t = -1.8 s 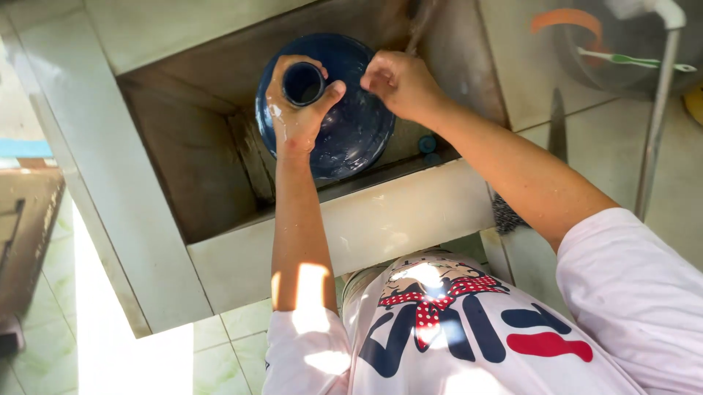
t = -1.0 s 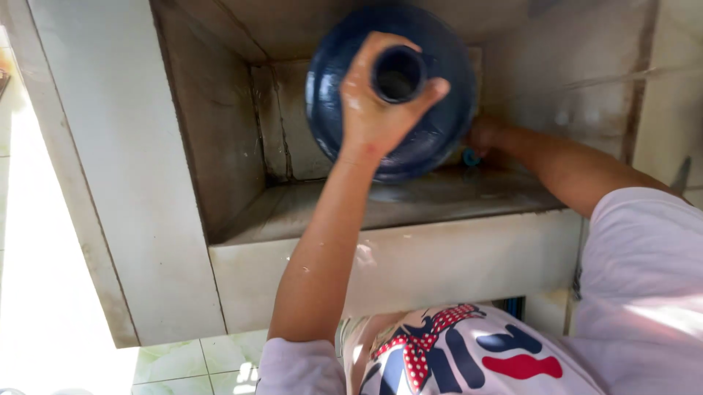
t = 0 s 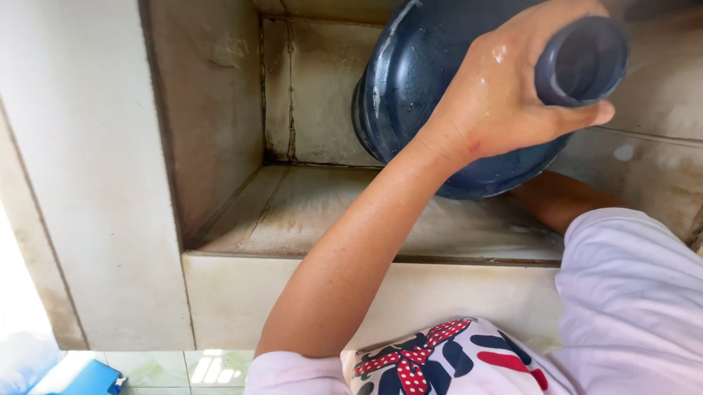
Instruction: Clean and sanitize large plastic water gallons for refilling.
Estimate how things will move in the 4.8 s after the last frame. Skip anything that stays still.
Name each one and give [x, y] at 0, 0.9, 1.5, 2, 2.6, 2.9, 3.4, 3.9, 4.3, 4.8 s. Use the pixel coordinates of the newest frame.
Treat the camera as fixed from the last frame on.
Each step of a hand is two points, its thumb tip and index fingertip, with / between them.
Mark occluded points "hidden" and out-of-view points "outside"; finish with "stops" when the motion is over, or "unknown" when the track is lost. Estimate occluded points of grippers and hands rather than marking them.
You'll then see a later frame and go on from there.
large blue plastic water gallon: [461, 97] [638, 203] [590, 188] [593, 180] [562, 173] [566, 171] [516, 142] [483, 156] [490, 149] [496, 149]
steel wool scourer: hidden hidden outside outside outside outside [547, 131] [505, 64] [505, 60] [532, 22]
left hand: [604, 104]/[592, 12] [660, 217]/[687, 181] [607, 194]/[619, 156] [607, 179]/[621, 143] [568, 172]/[577, 136] [575, 170]/[585, 131] [559, 96]/[521, 76] [466, 86]/[435, 62] [491, 89]/[460, 62] [465, 110]/[450, 74]
right hand: [451, 137]/[454, 135] outside outside outside outside outside [540, 155]/[577, 108] [488, 85]/[504, 52] [500, 66]/[509, 31] [519, 32]/[518, 18]

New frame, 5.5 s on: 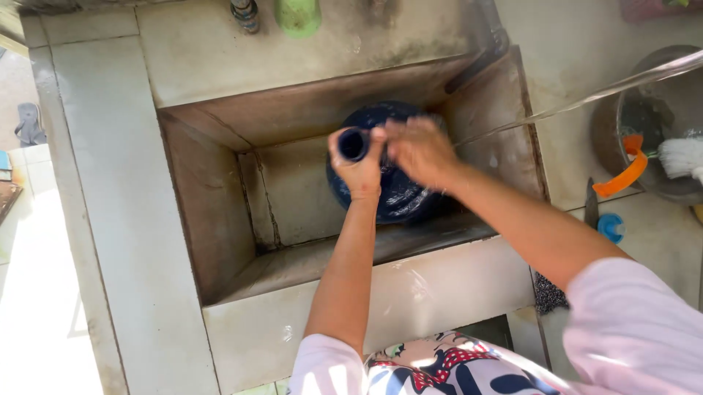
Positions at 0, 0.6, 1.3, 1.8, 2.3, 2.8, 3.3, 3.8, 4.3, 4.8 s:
large blue plastic water gallon: [387, 165] [384, 158] [361, 176] [360, 183] [357, 181] [356, 195] [357, 194] [361, 186] [355, 184] [354, 178]
steel wool scourer: hidden hidden [415, 149] [405, 165] [392, 183] [377, 204] [374, 181] hidden hidden hidden
left hand: [385, 133]/[360, 132] [354, 119]/[331, 126] [280, 157]/[271, 152] [272, 156]/[262, 159] [268, 162]/[259, 168] [257, 186]/[264, 193] [255, 191]/[259, 200] [256, 178]/[260, 183] [249, 169]/[253, 172] [254, 162]/[255, 167]
right hand: [391, 138]/[387, 128] [384, 156]/[375, 141] [406, 141]/[405, 134] [413, 137]/[414, 140] [339, 162]/[334, 148] [376, 211]/[359, 196] [340, 203]/[326, 186] [350, 185]/[338, 171] [392, 160]/[384, 152] [401, 134]/[399, 130]

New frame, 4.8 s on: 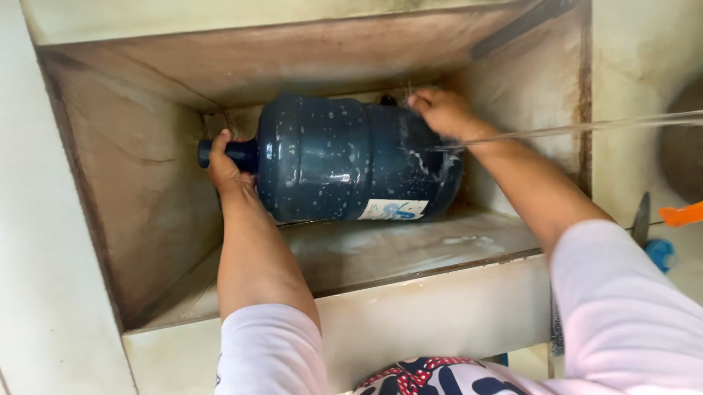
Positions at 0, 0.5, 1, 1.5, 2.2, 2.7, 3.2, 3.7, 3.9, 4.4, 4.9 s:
large blue plastic water gallon: [349, 159] [346, 156] [348, 159] [345, 161] [343, 158] [341, 173] [328, 173] [340, 179] [342, 182] [346, 178] [349, 181]
steel wool scourer: hidden hidden [391, 102] [401, 122] [417, 156] [418, 169] [409, 168] [406, 189] [393, 166] [363, 113] [369, 113]
left hand: [230, 134]/[231, 139] [236, 125]/[231, 125] [218, 130]/[222, 136] [226, 132]/[226, 137] [219, 131]/[224, 140] [226, 148]/[238, 156] [316, 131]/[283, 116] [343, 147]/[325, 129] [351, 148]/[332, 129] [341, 150]/[330, 129] [341, 151]/[332, 131]
right hand: [409, 111]/[407, 105] [350, 95]/[355, 86] [391, 107]/[399, 99] [391, 105]/[395, 103] [384, 205]/[362, 190] [420, 170]/[406, 152] [404, 175]/[395, 158] [400, 174]/[391, 147] [373, 118]/[381, 109] [368, 121]/[359, 112] [373, 117]/[371, 115]

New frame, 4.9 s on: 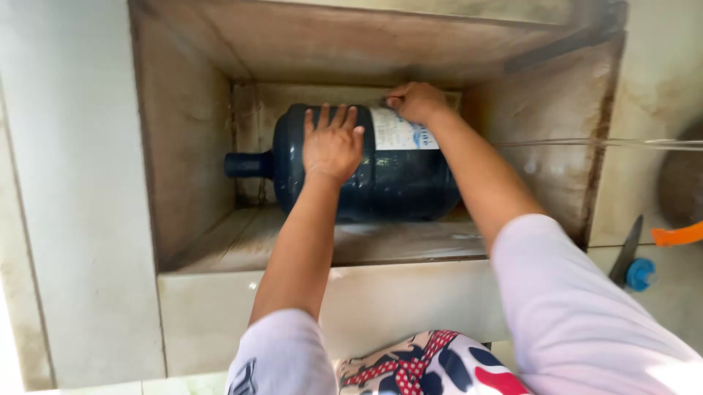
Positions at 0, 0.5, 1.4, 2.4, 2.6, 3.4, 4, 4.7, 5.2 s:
large blue plastic water gallon: [358, 163] [347, 168] [332, 166] [339, 169] [339, 162] [334, 164] [320, 141] [319, 156] [325, 153]
steel wool scourer: [388, 102] hidden hidden hidden [420, 99] [413, 102] [342, 78] [373, 79] [376, 162]
left hand: [357, 132]/[350, 112] [372, 127]/[350, 109] [361, 113]/[359, 105] [361, 112]/[356, 102] [376, 118]/[369, 104] [367, 119]/[361, 104] [374, 144]/[330, 89] [365, 173]/[331, 100] [341, 123]/[333, 71]
right hand: [392, 107]/[389, 104] [414, 119]/[410, 111] [390, 168]/[380, 160] [394, 130]/[393, 133] [424, 96]/[418, 94] [410, 103]/[410, 103] [350, 85]/[344, 68] [381, 93]/[388, 68] [379, 176]/[370, 160]

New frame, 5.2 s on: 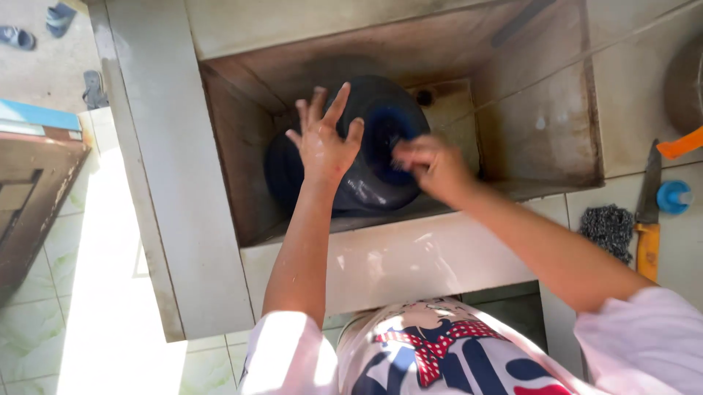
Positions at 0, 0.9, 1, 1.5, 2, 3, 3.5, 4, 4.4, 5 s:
large blue plastic water gallon: [351, 151] [342, 153] [340, 152] [342, 161] [342, 135] [357, 147] [367, 154] [367, 154] [364, 152] [369, 135]
steel wool scourer: [395, 148] hidden hidden hidden [366, 128] [430, 152] [648, 92] hidden hidden hidden
left hand: [358, 121]/[343, 81] [373, 153]/[324, 104] [372, 151]/[325, 103] [372, 155]/[330, 110] [351, 112]/[319, 78] [392, 117]/[369, 82] [494, 69]/[496, 73] [341, 107]/[334, 108] [309, 136]/[296, 147] [411, 141]/[411, 131]
right hand: [401, 160]/[390, 147] [362, 111]/[351, 90] [359, 109]/[348, 90] [380, 85]/[380, 69] [377, 145]/[378, 114] [445, 157]/[427, 136] outside [434, 83]/[429, 96] [428, 122]/[437, 100] [455, 117]/[454, 115]

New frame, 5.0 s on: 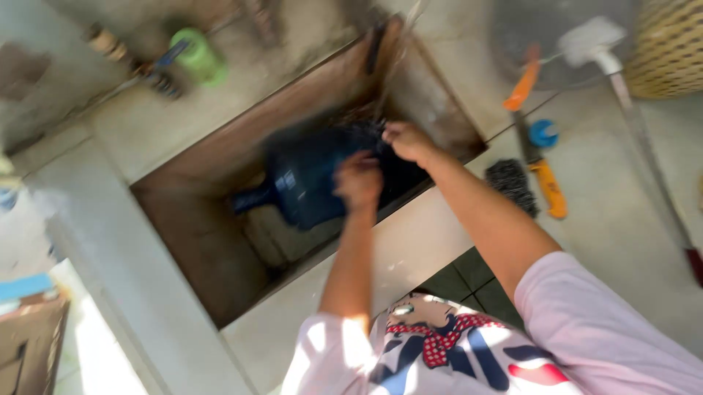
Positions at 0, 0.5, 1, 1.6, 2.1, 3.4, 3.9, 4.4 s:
large blue plastic water gallon: [324, 173] [334, 172] [407, 115] [395, 114] [369, 115] [318, 150] [452, 147] [514, 290]
long metal-handled white bottle brush: [646, 154] [646, 154] [652, 138] [679, 83] [647, 80] [426, 125] [553, 226] [510, 328]
curved orange plastic strip: [525, 81] [556, 48] [589, 36] stops
left hand: [362, 164]/[359, 156] [248, 183]/[256, 187] [431, 113]/[417, 89] [422, 99]/[401, 80] [411, 94]/[389, 73] [406, 145]/[403, 122] [566, 256]/[591, 235] outside
right hand: [389, 130]/[388, 129] [526, 97]/[521, 78] [663, 125]/[680, 125] [639, 37]/[641, 46] [679, 103]/[654, 102] [481, 164]/[441, 130] [605, 300]/[631, 294] [519, 393]/outside

